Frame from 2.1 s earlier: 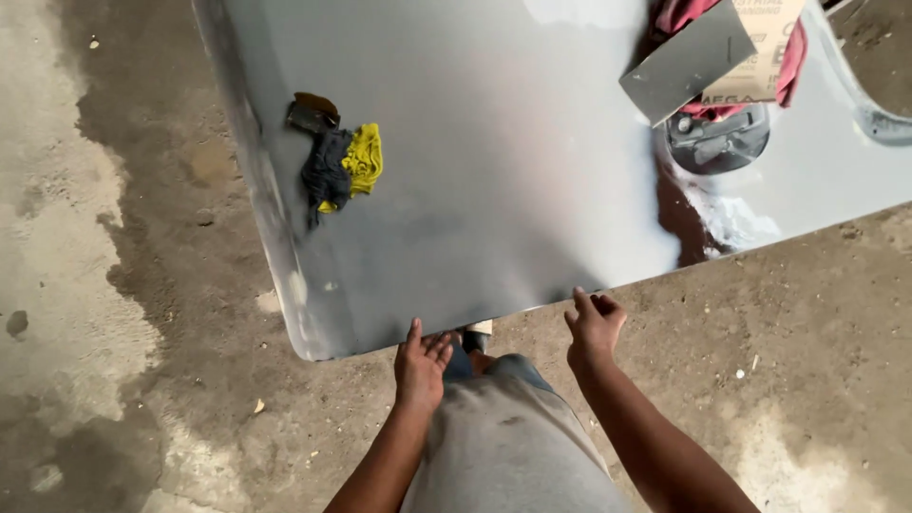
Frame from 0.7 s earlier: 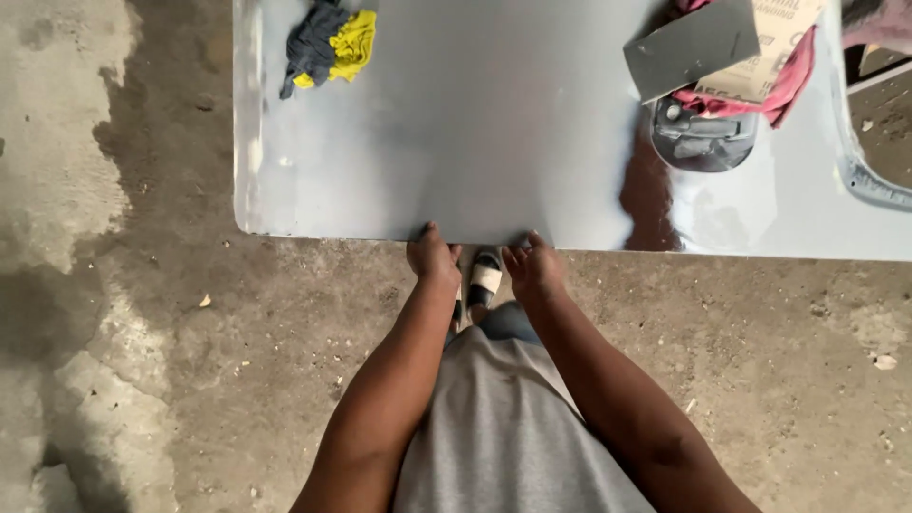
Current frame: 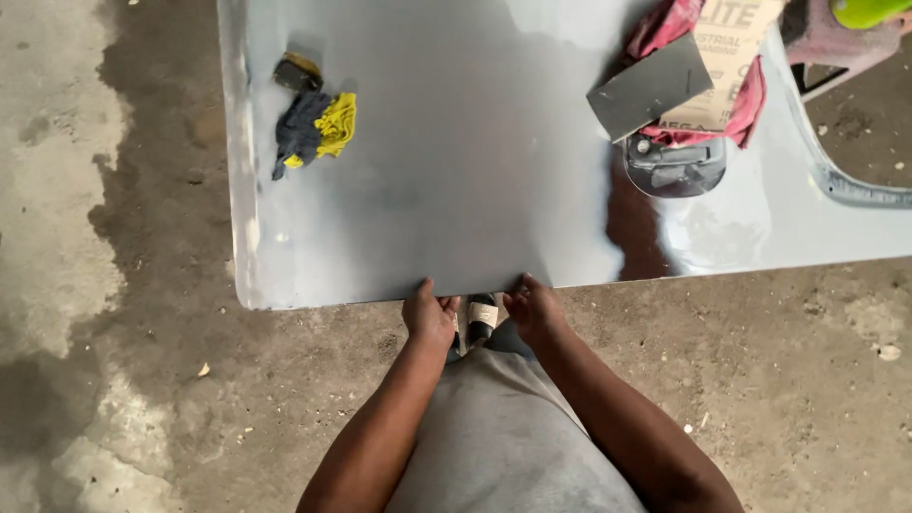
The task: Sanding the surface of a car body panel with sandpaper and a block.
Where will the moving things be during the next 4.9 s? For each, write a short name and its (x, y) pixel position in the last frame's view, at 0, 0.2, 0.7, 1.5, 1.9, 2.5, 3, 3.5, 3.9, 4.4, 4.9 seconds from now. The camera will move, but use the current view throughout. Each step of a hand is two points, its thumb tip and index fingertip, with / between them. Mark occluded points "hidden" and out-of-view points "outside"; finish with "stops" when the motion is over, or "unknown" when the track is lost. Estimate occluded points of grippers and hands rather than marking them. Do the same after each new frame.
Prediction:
grey primed car door panel: (506, 121) (502, 102) (484, 49) (481, 36) (552, 67) (637, 103) (636, 100) (636, 89) stops
left hand: (428, 278)/(430, 277) (426, 255)/(429, 257) (397, 187)/(403, 192) (397, 177)/(404, 185) (472, 202)/(476, 211) (559, 238)/(564, 243) (565, 239)/(570, 246) (565, 227)/(569, 233) stops
right hand: (528, 275)/(518, 279) (526, 253)/(518, 259) (495, 191)/(489, 199) (490, 176)/(482, 184) (564, 197)/(557, 206) (652, 236)/(638, 241) (654, 234)/(641, 239) (652, 222)/(642, 228) (660, 220)/(646, 225) stops

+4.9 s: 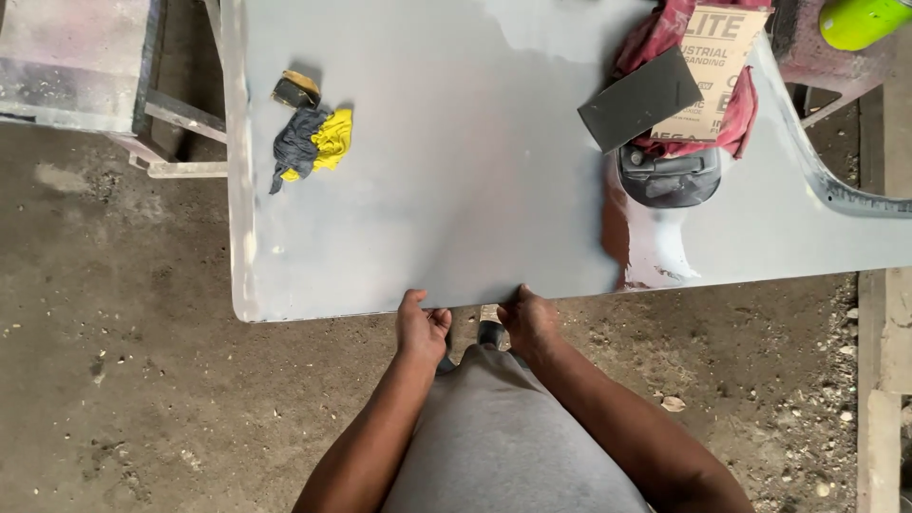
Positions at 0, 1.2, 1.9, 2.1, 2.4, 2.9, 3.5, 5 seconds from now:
grey primed car door panel: (496, 131) (498, 131) (498, 130) (497, 127) (498, 125) (499, 125) (501, 126) (504, 108)

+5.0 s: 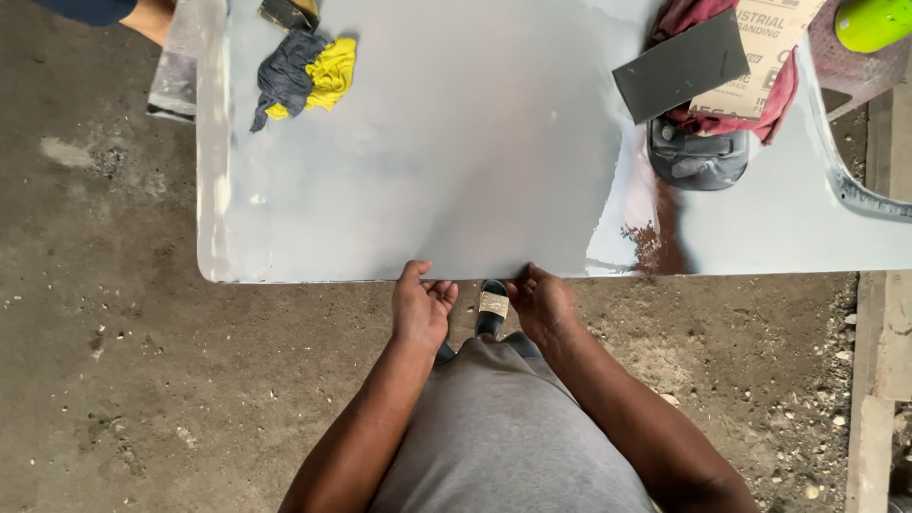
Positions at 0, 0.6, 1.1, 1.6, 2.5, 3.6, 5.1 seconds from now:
grey primed car door panel: (516, 93) (518, 96) (519, 95) (519, 100) (520, 115) (520, 123) (524, 132)
left hand: (426, 263)/(430, 268) (429, 266)/(431, 271) (428, 266)/(430, 274) (430, 268)/(434, 274) (439, 273)/(446, 281) (444, 280)/(448, 285) (372, 181)/(358, 123)
right hand: (536, 268)/(521, 268) (535, 270)/(521, 271) (536, 270)/(521, 270) (535, 273)/(522, 273) (533, 280)/(521, 283) (534, 286)/(524, 288) (416, 250)/(435, 208)

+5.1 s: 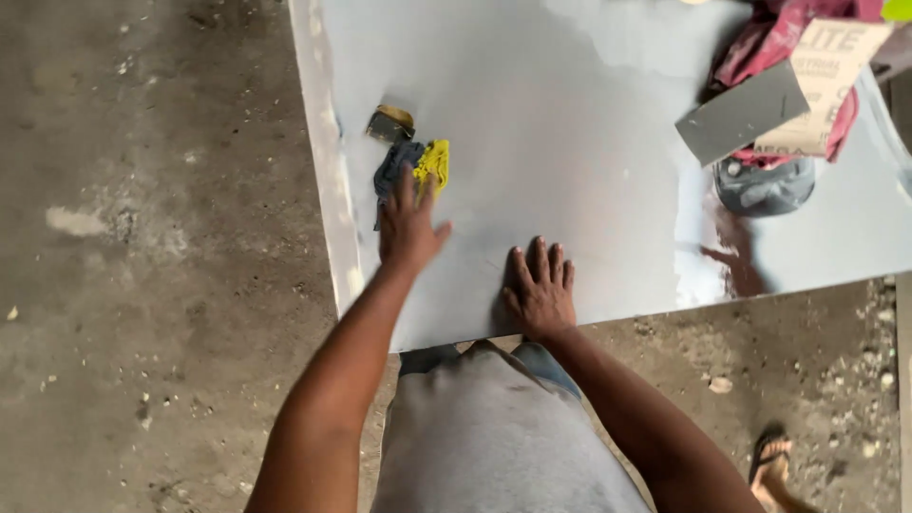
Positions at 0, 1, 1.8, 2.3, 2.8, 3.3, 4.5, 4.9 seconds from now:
grey and yellow rag: (412, 168) (501, 279) (685, 289) (713, 296) (754, 260) (796, 288) (752, 305) (748, 311)
small black and yellow sanding block: (390, 124) (506, 242) (627, 240) (594, 234) (548, 245) stops
left hand: (452, 229)/(434, 174) (499, 304)/(507, 262) (621, 289)/(602, 249) (609, 274)/(598, 240) (553, 283)/(533, 260) (505, 307)/(506, 320) (502, 314)/(498, 325) (504, 310)/(502, 318)
right hand: (505, 292)/(518, 248) (508, 302)/(529, 251) (636, 302)/(624, 267) (660, 318)/(650, 279) (706, 273)/(729, 252) (728, 295)/(764, 289) (691, 301)/(660, 306) (687, 308)/(654, 313)

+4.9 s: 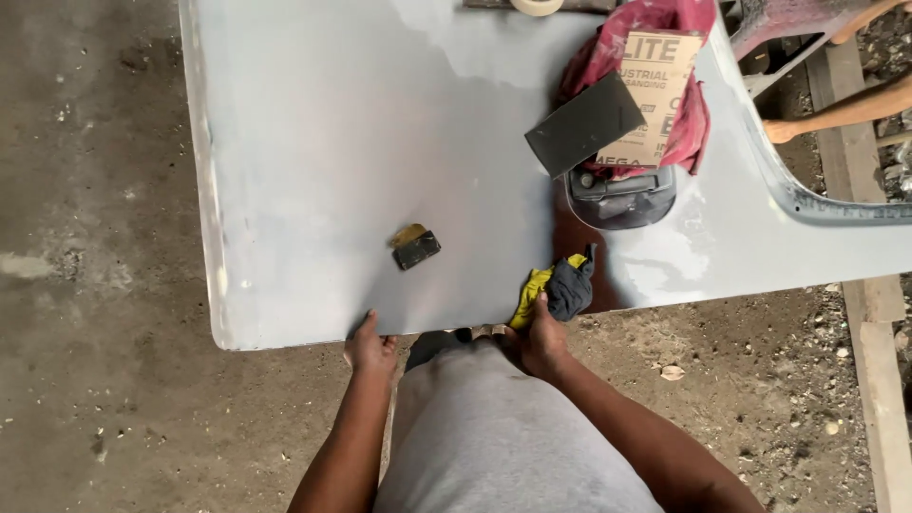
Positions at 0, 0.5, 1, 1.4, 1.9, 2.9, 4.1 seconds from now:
grey primed car door panel: (459, 154) (522, 142) stops
grey and yellow rag: (557, 288) (629, 274) (632, 271) (630, 272) (638, 272) (549, 193) (528, 196)
small black and yellow sanding block: (415, 247) (415, 247) (415, 247) (415, 247) (415, 247) (496, 276) (447, 283)
left hand: (373, 311)/(376, 319) (443, 308)/(441, 313) (457, 309)/(455, 312) (459, 311)/(455, 315) (505, 320)/(495, 334) (511, 299)/(499, 270) (458, 299)/(444, 282)
right hand: (544, 292)/(525, 301) (621, 280)/(606, 287) (633, 280)/(616, 290) (630, 280)/(613, 287) (628, 286)/(613, 310) (575, 201)/(563, 167) (546, 201)/(528, 179)

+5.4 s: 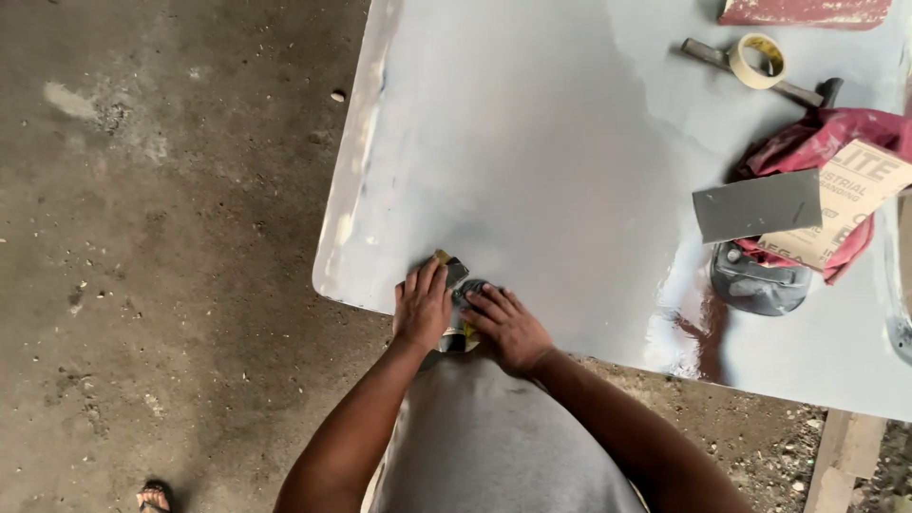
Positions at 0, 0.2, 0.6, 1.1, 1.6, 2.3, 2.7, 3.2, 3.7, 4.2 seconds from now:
grey primed car door panel: (613, 171) (613, 171) (613, 171) (613, 171) (617, 178) (641, 140) (626, 123) (642, 119) (640, 116) (645, 57)
grey and yellow rag: (472, 309) (522, 287) (607, 302) (622, 282) stops
small black and yellow sanding block: (449, 269) (446, 269) (530, 283) (518, 233) stops
left hand: (450, 293)/(441, 267) (452, 296)/(444, 269) (546, 316)/(542, 290) (486, 319)/(490, 331) (534, 311)/(526, 314) (543, 270)/(538, 274) (529, 248)/(521, 250) (535, 250)/(527, 257) (534, 242)/(529, 249) (524, 184)/(518, 190)
right hand: (479, 337)/(469, 308) (537, 320)/(519, 288) (640, 338)/(628, 304) (698, 376)/(697, 380) (697, 350)/(692, 354) (713, 316)/(697, 321) (691, 301)/(683, 309) (706, 303)/(692, 308) (701, 296)/(685, 308) (705, 242)/(686, 255)

